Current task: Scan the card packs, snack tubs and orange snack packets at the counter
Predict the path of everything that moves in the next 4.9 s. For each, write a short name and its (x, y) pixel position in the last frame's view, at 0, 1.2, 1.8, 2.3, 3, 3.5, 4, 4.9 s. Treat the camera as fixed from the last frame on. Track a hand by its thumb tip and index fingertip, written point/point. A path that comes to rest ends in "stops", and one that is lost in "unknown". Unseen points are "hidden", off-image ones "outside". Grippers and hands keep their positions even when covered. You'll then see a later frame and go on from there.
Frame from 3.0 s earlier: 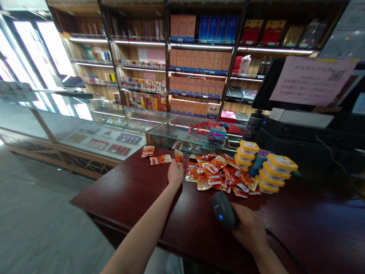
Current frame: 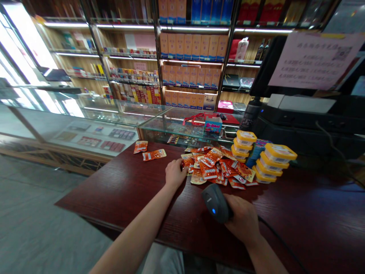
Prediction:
dark gray barcode scanner: (216, 203) (215, 205) (212, 196) (203, 189) (214, 202) (217, 203) stops
orange snack packet: (154, 155) (158, 165) (176, 161) (174, 161) (176, 163) (188, 156) hidden hidden
left hand: (187, 167)/(186, 163) (157, 166)/(150, 159) (181, 165)/(175, 161) (177, 164)/(172, 160) (174, 162)/(169, 159) (190, 159)/(190, 156) (192, 162)/(192, 158) (204, 167)/(193, 156)
right hand: (224, 209)/(219, 200) (226, 210)/(219, 200) (215, 206)/(210, 192) (196, 200)/(196, 193) (223, 208)/(218, 198) (224, 208)/(220, 198) (224, 209)/(219, 200) (224, 211)/(219, 201)

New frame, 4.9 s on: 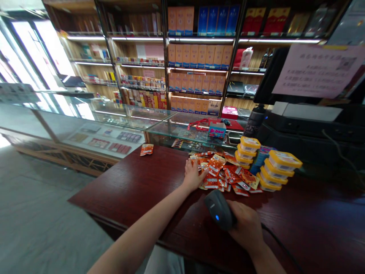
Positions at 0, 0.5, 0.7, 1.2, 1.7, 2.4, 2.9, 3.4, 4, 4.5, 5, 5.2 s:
dark gray barcode scanner: (219, 210) (220, 213) (220, 212) (220, 212) (221, 199) (213, 192) (220, 208) (222, 207) (223, 207) (223, 208) (223, 206) (220, 204)
orange snack packet: (147, 150) (147, 149) (148, 151) (168, 162) (183, 160) (185, 161) (186, 161) (201, 149) (214, 155) hidden hidden hidden
left hand: (208, 171)/(197, 160) (157, 156)/(151, 149) (157, 156)/(153, 153) (171, 170)/(165, 162) (189, 168)/(187, 163) (189, 168)/(188, 164) (186, 164)/(183, 162) (193, 149)/(196, 146) (205, 158)/(208, 156) (210, 194)/(205, 162) (210, 188)/(204, 163) (209, 187)/(204, 164)
right hand: (228, 216)/(222, 206) (229, 216)/(224, 206) (228, 216)/(224, 205) (228, 217)/(222, 206) (222, 208)/(220, 196) (208, 203)/(206, 193) (227, 211)/(224, 201) (228, 209)/(225, 202) (227, 209)/(225, 201) (227, 210)/(225, 202) (229, 209)/(226, 201) (231, 211)/(225, 201)

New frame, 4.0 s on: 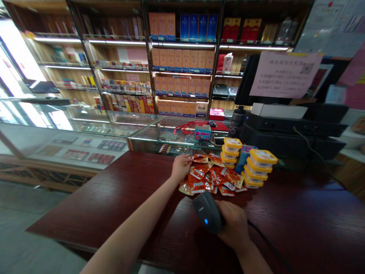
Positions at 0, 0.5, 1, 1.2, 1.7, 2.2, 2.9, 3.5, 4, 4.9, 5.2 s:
dark gray barcode scanner: (208, 213) (208, 214) (209, 212) (206, 210) (221, 209) (222, 214) (201, 189) (197, 187) (206, 199) (210, 204) (211, 203)
orange snack packet: hidden hidden hidden hidden (196, 161) (199, 158) (174, 163) (171, 163) (160, 169) (145, 164) (145, 164)
left hand: (191, 163)/(194, 160) (197, 200)/(191, 167) (197, 194)/(190, 168) (197, 193)/(190, 169) (192, 170)/(191, 159) (193, 165)/(196, 161) (174, 169)/(175, 166) (172, 169)/(174, 166) (157, 170)/(158, 168) (163, 172)/(158, 167) (174, 170)/(175, 168)
right hand: (213, 215)/(211, 206) (213, 216)/(211, 207) (215, 215)/(212, 206) (217, 217)/(211, 206) (228, 216)/(225, 206) (230, 219)/(225, 209) (193, 202)/(195, 189) (189, 198)/(191, 190) (212, 205)/(211, 197) (217, 209)/(213, 200) (217, 206)/(215, 200)

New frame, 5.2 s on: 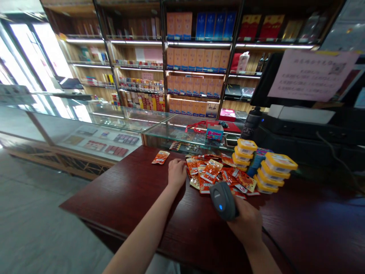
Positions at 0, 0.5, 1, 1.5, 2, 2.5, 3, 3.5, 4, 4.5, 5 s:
dark gray barcode scanner: (223, 201) (226, 199) (228, 198) (221, 189) (223, 192) (226, 200) (225, 200) (223, 200) (223, 199) (224, 196) (216, 189)
orange snack packet: (193, 167) (193, 165) (196, 157) (196, 158) (191, 156) (176, 159) (170, 157) stops
left hand: (186, 166)/(187, 164) (215, 177)/(209, 168) (200, 164)/(194, 162) (199, 164)/(194, 162) (190, 160)/(187, 157) (177, 165)/(176, 161) (180, 166)/(176, 162) (185, 157)/(183, 159) unknown
right hand: (229, 205)/(227, 199) (232, 202)/(230, 198) (232, 204)/(230, 195) (216, 197)/(216, 192) (225, 200)/(224, 193) (231, 206)/(229, 198) (232, 206)/(228, 198) (230, 206)/(226, 197) (231, 205)/(227, 197) (227, 203)/(225, 194) (216, 200)/(213, 194)

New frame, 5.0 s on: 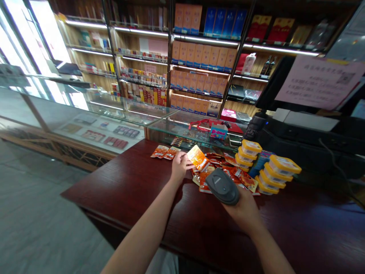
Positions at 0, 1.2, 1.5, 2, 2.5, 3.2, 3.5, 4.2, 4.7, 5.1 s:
dark gray barcode scanner: (222, 186) (233, 197) (230, 199) (228, 198) (228, 198) (227, 188) (227, 188) (231, 194) (232, 196) (234, 196)
orange snack packet: (197, 158) (171, 152) (172, 150) (171, 151) (171, 151) (171, 151) (171, 151) hidden hidden hidden
orange snack packet: hidden (196, 161) (196, 161) (196, 161) (190, 157) (195, 152) (196, 153) (190, 151) (169, 151) (169, 150)
left hand: (189, 155)/(187, 157) (171, 159)/(170, 155) (180, 162)/(177, 158) (193, 164)/(190, 168) (190, 157)/(189, 162) (194, 163)/(192, 159) (194, 163)/(193, 161) (188, 159)/(184, 155) (170, 156)/(170, 154) (179, 161)/(178, 157)
right hand: (222, 197)/(219, 191) (237, 204)/(235, 195) (236, 205)/(233, 197) (235, 205)/(232, 196) (234, 204)/(231, 195) (221, 195)/(221, 187) (220, 197)/(220, 190) (234, 199)/(234, 192) (236, 202)/(235, 193) (238, 201)/(237, 192)

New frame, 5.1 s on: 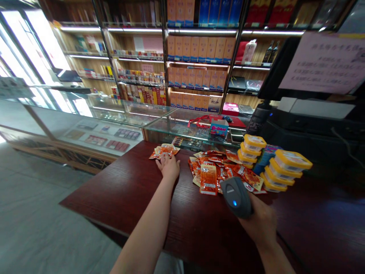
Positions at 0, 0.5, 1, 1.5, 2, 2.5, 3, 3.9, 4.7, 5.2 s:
dark gray barcode scanner: (236, 197) (235, 197) (233, 197) (229, 189) (221, 185) (232, 188) (238, 193) (236, 194) stops
orange snack packet: (208, 179) (208, 179) (206, 175) (193, 156) (195, 156) (183, 156) (176, 152) (179, 153) hidden hidden
left hand: (179, 161)/(178, 158) (199, 168)/(198, 170) (200, 165)/(198, 168) (194, 159)/(186, 158) (194, 162)/(188, 160) (179, 156)/(177, 155) (179, 160)/(180, 158) (192, 166)/(190, 168) (184, 159)/(183, 162) (189, 158)/(191, 158)
right hand: (241, 203)/(239, 193) (240, 203)/(238, 193) (238, 203)/(237, 195) (230, 199)/(230, 190) (217, 195)/(216, 189) (234, 196)/(235, 190) (241, 200)/(240, 193) (242, 202)/(238, 195) (239, 201)/(238, 191) (238, 199)/(237, 191)

